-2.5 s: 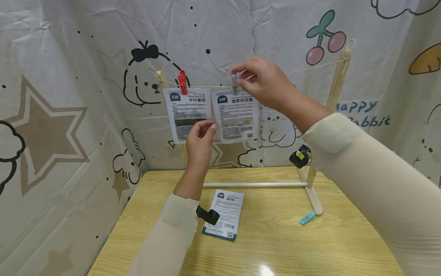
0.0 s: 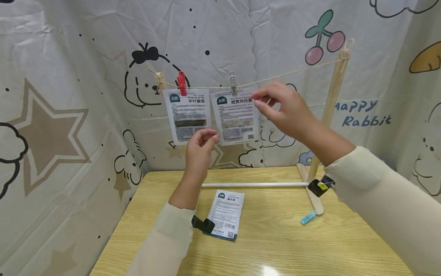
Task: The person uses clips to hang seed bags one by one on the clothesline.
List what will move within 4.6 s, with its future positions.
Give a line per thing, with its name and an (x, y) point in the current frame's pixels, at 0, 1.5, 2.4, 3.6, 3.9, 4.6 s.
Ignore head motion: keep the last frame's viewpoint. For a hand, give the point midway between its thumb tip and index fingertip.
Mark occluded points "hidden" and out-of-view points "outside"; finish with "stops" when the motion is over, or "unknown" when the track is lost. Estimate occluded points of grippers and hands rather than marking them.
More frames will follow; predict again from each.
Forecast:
left hand: (217, 134) (218, 143) (217, 146) (215, 152) (217, 154) (216, 158)
right hand: (253, 102) (264, 116) (273, 126) (277, 134) (277, 138) (279, 149)

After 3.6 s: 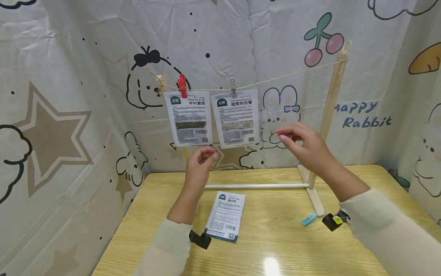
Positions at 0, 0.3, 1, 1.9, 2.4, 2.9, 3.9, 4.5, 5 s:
left hand: (216, 153) (217, 155) (216, 160) (217, 164) (217, 166) (218, 169) (219, 176) (219, 179) (219, 185)
right hand: (276, 135) (277, 140) (279, 150) (281, 158) (284, 160) (284, 164) (288, 172) (289, 177) (292, 183)

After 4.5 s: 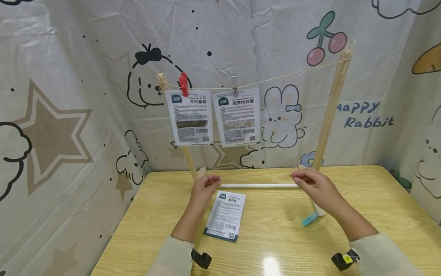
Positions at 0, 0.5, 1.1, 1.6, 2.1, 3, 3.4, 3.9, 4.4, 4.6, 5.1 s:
left hand: (220, 179) (220, 184) (219, 190) (217, 194) (216, 198) (217, 209) stops
right hand: (290, 177) (293, 183) (295, 191) (298, 198) (301, 204) (303, 211) stops

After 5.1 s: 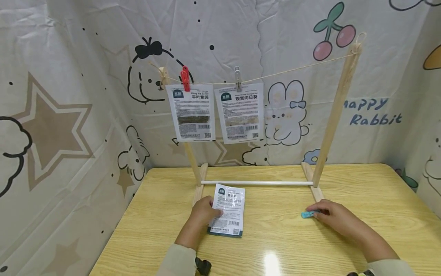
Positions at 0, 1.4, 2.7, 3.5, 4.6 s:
lavender seed bag with teal bottom edge: (227, 210) (229, 210) (226, 205) (228, 202) (232, 198)
light blue clip: (309, 214) (308, 209) (306, 205) (309, 203) (309, 197)
left hand: (218, 209) (219, 207) (217, 202) (219, 198) (221, 194)
right hand: (306, 210) (309, 209) (306, 202) (306, 194) (306, 188)

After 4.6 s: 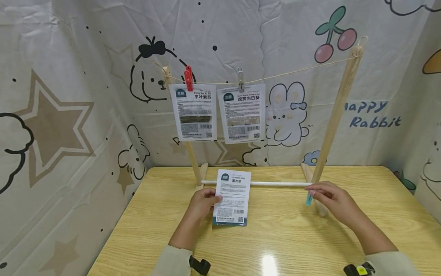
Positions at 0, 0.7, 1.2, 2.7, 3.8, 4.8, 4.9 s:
lavender seed bag with teal bottom edge: (232, 198) (234, 196) (235, 195) (238, 192) (241, 186) (243, 181) (244, 180)
light blue clip: (309, 198) (310, 191) (310, 187) (310, 176) (309, 169) (307, 158) (307, 157)
left hand: (222, 194) (223, 192) (224, 191) (226, 189) (228, 183) (230, 179) (231, 179)
right hand: (306, 188) (306, 183) (306, 178) (306, 169) (306, 162) (303, 151) (302, 150)

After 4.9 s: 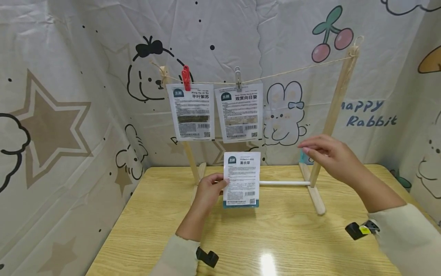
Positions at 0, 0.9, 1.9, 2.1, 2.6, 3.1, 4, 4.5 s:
lavender seed bag with teal bottom edge: (242, 179) (244, 176) (249, 174) (250, 174) (252, 170) (254, 168) (258, 164) (261, 161)
light blue clip: (304, 156) (301, 144) (299, 133) (299, 131) (297, 123) (295, 112) (299, 94) (297, 85)
left hand: (229, 178) (231, 174) (235, 171) (236, 170) (238, 167) (240, 165) (243, 161) (246, 159)
right hand: (300, 149) (297, 140) (294, 130) (295, 127) (293, 121) (294, 112) (297, 94) (298, 84)

